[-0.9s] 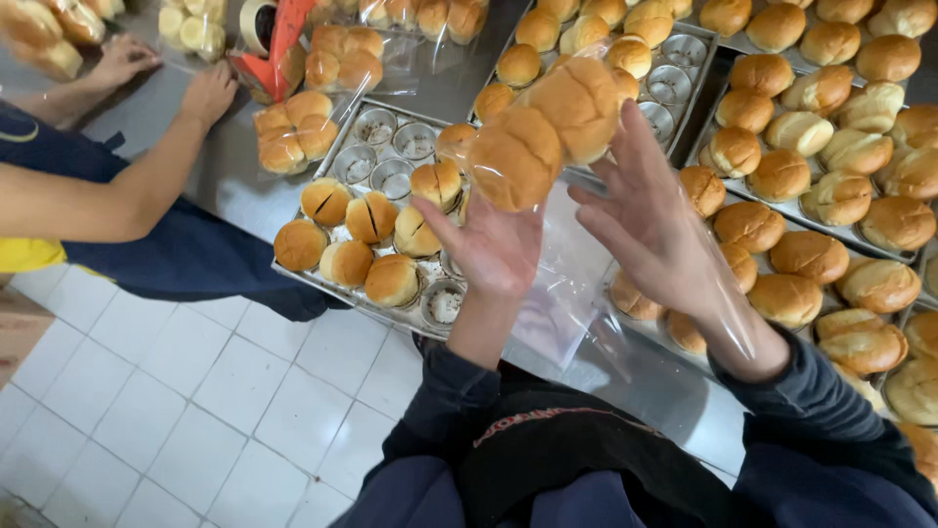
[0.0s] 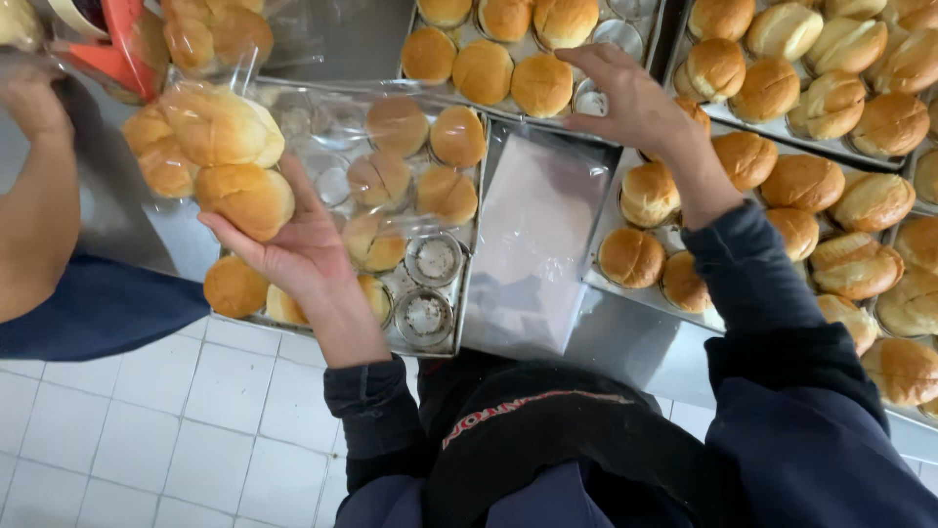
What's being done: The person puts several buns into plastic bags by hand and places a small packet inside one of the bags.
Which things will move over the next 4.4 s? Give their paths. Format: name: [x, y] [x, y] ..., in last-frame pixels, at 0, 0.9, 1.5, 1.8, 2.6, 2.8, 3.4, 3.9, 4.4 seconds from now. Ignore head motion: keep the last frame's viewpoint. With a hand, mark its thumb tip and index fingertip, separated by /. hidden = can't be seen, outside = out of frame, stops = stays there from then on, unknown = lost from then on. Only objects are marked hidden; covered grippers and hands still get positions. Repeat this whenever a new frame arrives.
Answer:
clear plastic bag with buns: [242, 158] [455, 112] [224, 132] [223, 119] [306, 138] [292, 169] [351, 190] [391, 200] [483, 189]
round golden bun: [541, 85] [479, 186] [285, 180] [284, 161] [419, 189] [414, 217] [452, 224] [477, 247] [546, 261]
round golden bun: [566, 18] [566, 18] [566, 18] [564, 0] [612, 172] [598, 286] [683, 259] [629, 276] [693, 244]
left hand: [197, 212]/[213, 179] [408, 146]/[414, 123] [230, 188]/[245, 156] [227, 171]/[249, 135] [342, 215]/[302, 155] [337, 247]/[286, 179] [373, 278]/[327, 191] [438, 267]/[357, 193] [572, 281]/[436, 202]
right hand: [562, 133]/[557, 61] [476, 219]/[488, 158] [594, 59]/outside [592, 35]/outside [592, 208]/[648, 133] [588, 296]/[615, 223] [638, 266]/[740, 186] [616, 272]/[671, 206] [651, 247]/[734, 210]

